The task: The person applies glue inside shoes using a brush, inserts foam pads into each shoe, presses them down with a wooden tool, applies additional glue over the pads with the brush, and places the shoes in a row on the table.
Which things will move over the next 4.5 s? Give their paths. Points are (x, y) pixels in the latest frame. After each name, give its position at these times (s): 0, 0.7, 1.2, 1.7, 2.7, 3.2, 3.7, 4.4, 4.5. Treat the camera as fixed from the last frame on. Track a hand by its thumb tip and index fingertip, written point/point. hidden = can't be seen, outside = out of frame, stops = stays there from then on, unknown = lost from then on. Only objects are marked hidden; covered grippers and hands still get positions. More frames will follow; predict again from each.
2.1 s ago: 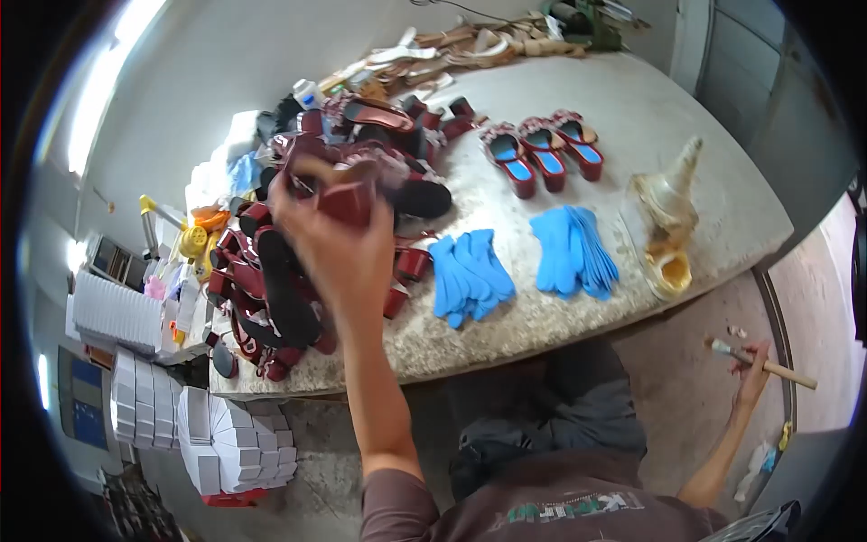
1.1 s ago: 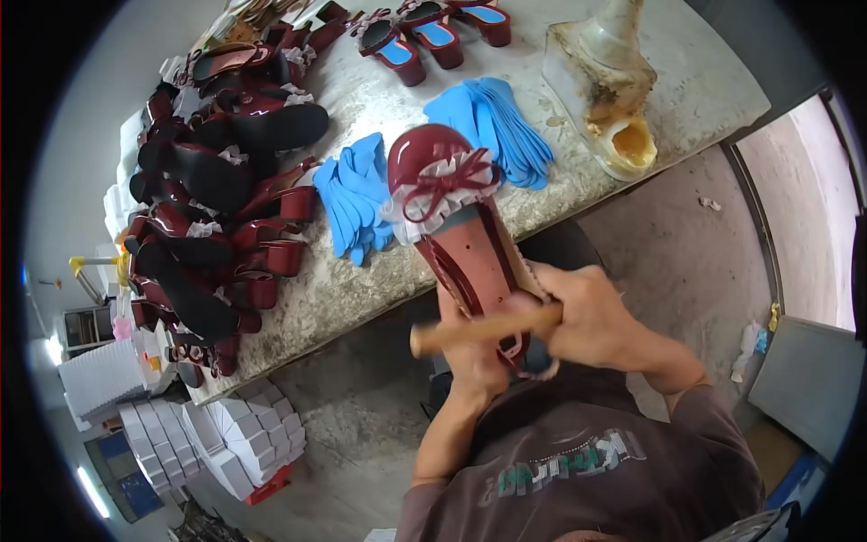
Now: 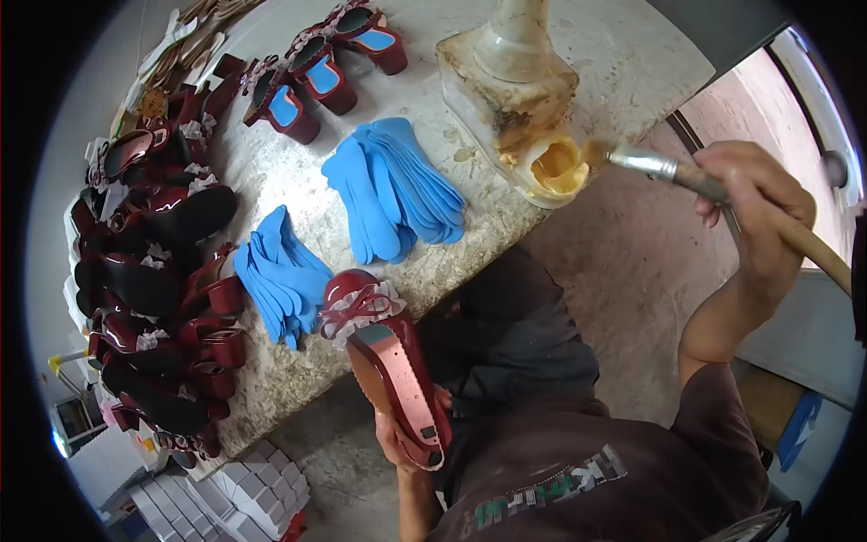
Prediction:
wooden-handled glue brush: (738, 201) (456, 421) (452, 388) (472, 421) (437, 399) (465, 419) (494, 451) (412, 322) (428, 369)
red slingback shoe with bow and lace: (389, 369) (400, 381) (397, 378) (392, 385) (391, 394) (402, 379) (400, 378) (385, 389) (383, 386)
left hand: (373, 417)/(415, 376) (381, 418)/(399, 366) (365, 418)/(380, 364) (347, 425)/(371, 360) (351, 423)/(359, 361) (387, 430)/(371, 365) (383, 435)/(371, 365) (337, 416)/(363, 352) (341, 417)/(364, 354)
right hand: (721, 169)/(692, 164) (436, 396)/(445, 397) (410, 355)/(418, 362) (447, 397)/(458, 413) (437, 426)/(414, 412) (431, 387)/(421, 378) (469, 442)/(482, 431) (380, 348)/(402, 349) (400, 334)/(413, 342)

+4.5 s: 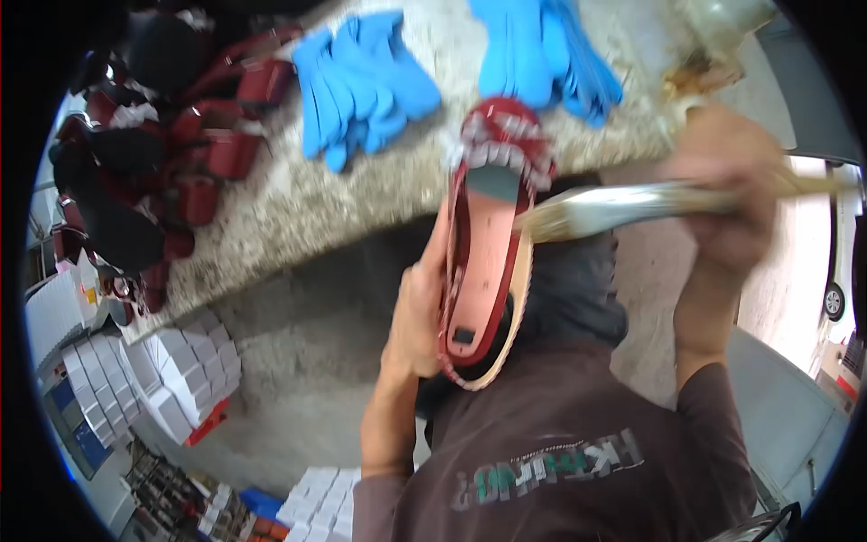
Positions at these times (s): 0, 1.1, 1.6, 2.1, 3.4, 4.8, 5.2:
wooden-handled glue brush: (704, 198) (540, 248) (533, 238) (527, 279) (767, 246) (656, 231) (789, 60)
red slingback shoe with bow and lace: (490, 241) (497, 199) (502, 201) (498, 206) (504, 224) (506, 224) (562, 91)
blue foam insole pad: hidden (515, 294) (512, 264) (506, 234) (519, 250) (509, 248) (613, 127)
left hand: (423, 265)/(455, 197) (454, 259)/(507, 240) (515, 314)/(517, 263) (511, 311)/(506, 248) (453, 311)/(477, 215) (434, 274)/(480, 185) (584, 291)/(551, 104)
right hand: (706, 140)/(692, 161) (541, 287)/(543, 247) (535, 238)/(545, 220) (531, 256)/(525, 220) (783, 245)/(769, 230) (598, 206)/(600, 248) (688, 269)/(733, 173)

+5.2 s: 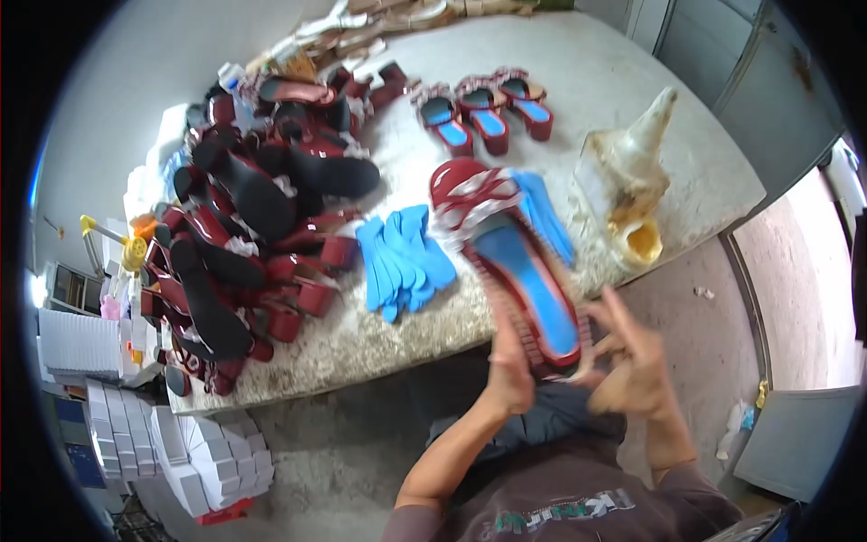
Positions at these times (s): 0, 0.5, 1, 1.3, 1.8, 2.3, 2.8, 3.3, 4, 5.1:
wooden-handled glue brush: (660, 167) (690, 25) (585, 100) (713, 102) (750, 368) (610, 492) (725, 316) (753, 254) (578, 351) (546, 396)
red slingback shoe with bow and lace: (512, 268) (649, 26) (567, 99) stops
red slingback shoe with bow and lace: (207, 298) (207, 298) (207, 298) (207, 298) (212, 312) (340, 385) (385, 402) (476, 364) (499, 367) (505, 363)
blue foam insole pad: (531, 287) (675, 48) (573, 103) stops
left hand: (503, 367)/(507, 278) (341, 535)/(493, 365) outside/(546, 369) outside/(435, 442) (200, 252)/(168, 261) (361, 419)/(329, 438) (351, 429)/(402, 397) (439, 386)/(502, 365) (439, 377)/(475, 348) (421, 360)/(462, 333)
right hand: (601, 353)/(620, 283) (669, 71)/(677, 69) (590, 122)/(592, 108) (694, 112)/(698, 102) (734, 362)/(703, 331) outside (752, 309)/(711, 299) (721, 235)/(709, 240) (545, 326)/(545, 331) (525, 381)/(534, 396)

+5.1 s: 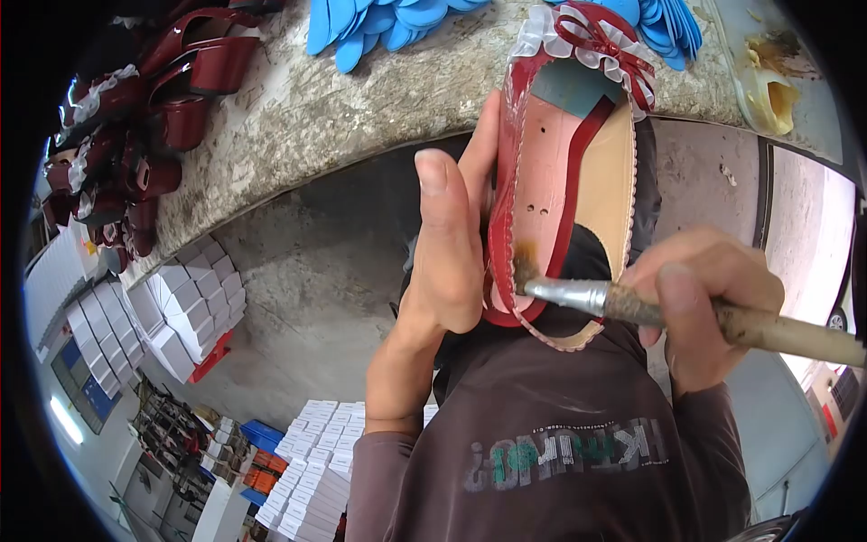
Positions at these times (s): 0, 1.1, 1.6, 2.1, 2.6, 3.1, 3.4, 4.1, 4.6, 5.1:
wooden-handled glue brush: (704, 320) (687, 255) (719, 276) (686, 108) (780, 167) (651, 263) hidden outside (555, 191) (535, 189)
red slingback shoe with bow and lace: (562, 173) (607, 151) (604, 141) (554, 146) (547, 136) (536, 131) (493, 150) (515, 208) (525, 150) (526, 147)
blue foam insole pad: hidden hidden hidden hidden hidden hidden hidden outside (510, 230) (514, 214)
left hand: (408, 150)/(501, 100) (492, 263)/(495, 113) (530, 281)/(479, 110) (386, 159)/(483, 89) (358, 170)/(478, 84) (447, 264)/(447, 119) (369, 321)/(418, 148) (422, 257)/(449, 156) (455, 207)/(507, 187) (523, 285)/(521, 205)
right hand: (673, 267)/(667, 296) (638, 195)/(655, 174) (680, 191)/(678, 218) (628, 82)/(643, 112) (789, 122)/(772, 141) (585, 170)/(611, 172) (848, 306)/(829, 287) outside (531, 208)/(551, 183) (536, 184)/(546, 168)

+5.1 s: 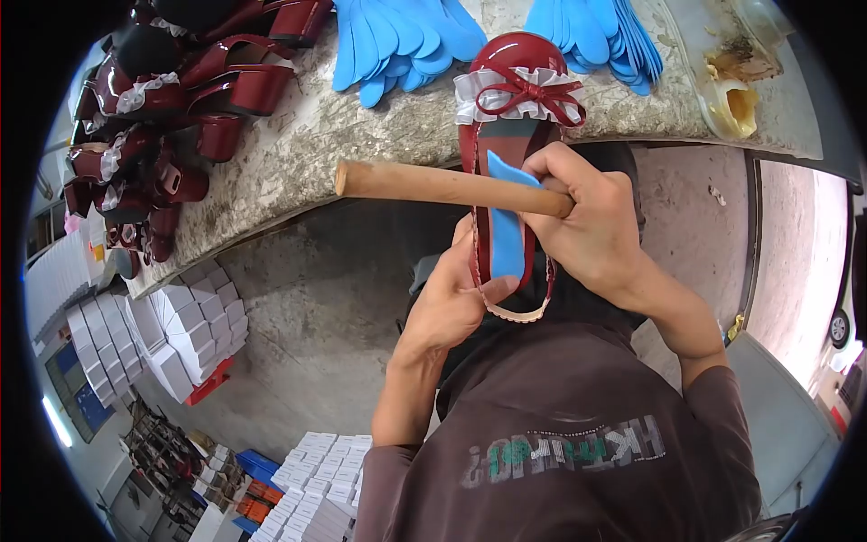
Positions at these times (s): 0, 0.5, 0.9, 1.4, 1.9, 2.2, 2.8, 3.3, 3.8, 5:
wooden-handled glue brush: (522, 199) (558, 290) (522, 243) (823, 193) (837, 198) (660, 202) (629, 291) (687, 241) (667, 182) hidden
red slingback shoe with bow and lace: (515, 169) (516, 166) (511, 170) (483, 170) (489, 191) (532, 188) (524, 193) (535, 190) (518, 186) hidden
blue foam insole pad: (507, 224) (504, 201) (505, 201) (488, 206) (485, 226) (516, 223) (506, 202) (521, 222) (500, 213) hidden
left hand: (517, 287)/(514, 220) (517, 282)/(521, 223) (515, 282)/(503, 216) (472, 261)/(507, 227) (401, 247)/(486, 185) (420, 237)/(485, 149) (385, 202)/(481, 141) (447, 233)/(489, 145) (392, 194)/(491, 142) (535, 283)/(439, 123)
right hand: (523, 196)/(530, 182) (532, 228)/(526, 183) (520, 220)/(509, 180) (819, 161)/(796, 157) (849, 209)/(832, 194) (623, 146)/(626, 162) (576, 286)/(573, 264) (611, 167)/(619, 176) (570, 169)/(597, 212) outside

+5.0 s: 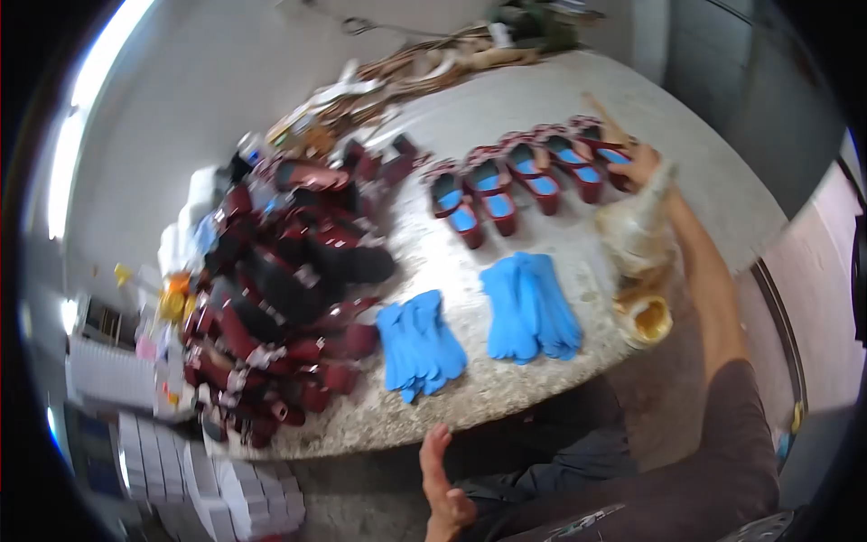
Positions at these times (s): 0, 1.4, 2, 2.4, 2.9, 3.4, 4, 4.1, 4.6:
wooden-handled glue brush: (620, 133) (738, 331) (717, 389) (556, 442) (562, 437) (544, 488) (548, 476) (543, 483) (540, 501)
red slingback shoe with bow and lace: (610, 154) (625, 190) hidden hidden hidden hidden hidden hidden hidden
red slingback shoe with bow and lace: hidden (381, 442) (509, 439) (507, 441) (501, 440) (500, 451) stops
blue foam insole pad: (614, 156) (630, 194) hidden hidden hidden hidden hidden hidden hidden
left hand: (455, 492)/(428, 432) (334, 471)/(386, 453) (457, 472)/(513, 441) (444, 472)/(498, 436) (438, 472)/(483, 412) (426, 458)/(486, 416) (430, 458)/(485, 415) (429, 457)/(485, 416) (438, 456)/(487, 417)
right hand: (616, 168)/(626, 157) (696, 313)/(693, 328) (743, 372)/(723, 370) (531, 415)/(534, 418) (544, 419)/(547, 430) (543, 476)/(543, 476) (547, 459)/(546, 468) (543, 471)/(540, 475) (522, 506)/(528, 492)

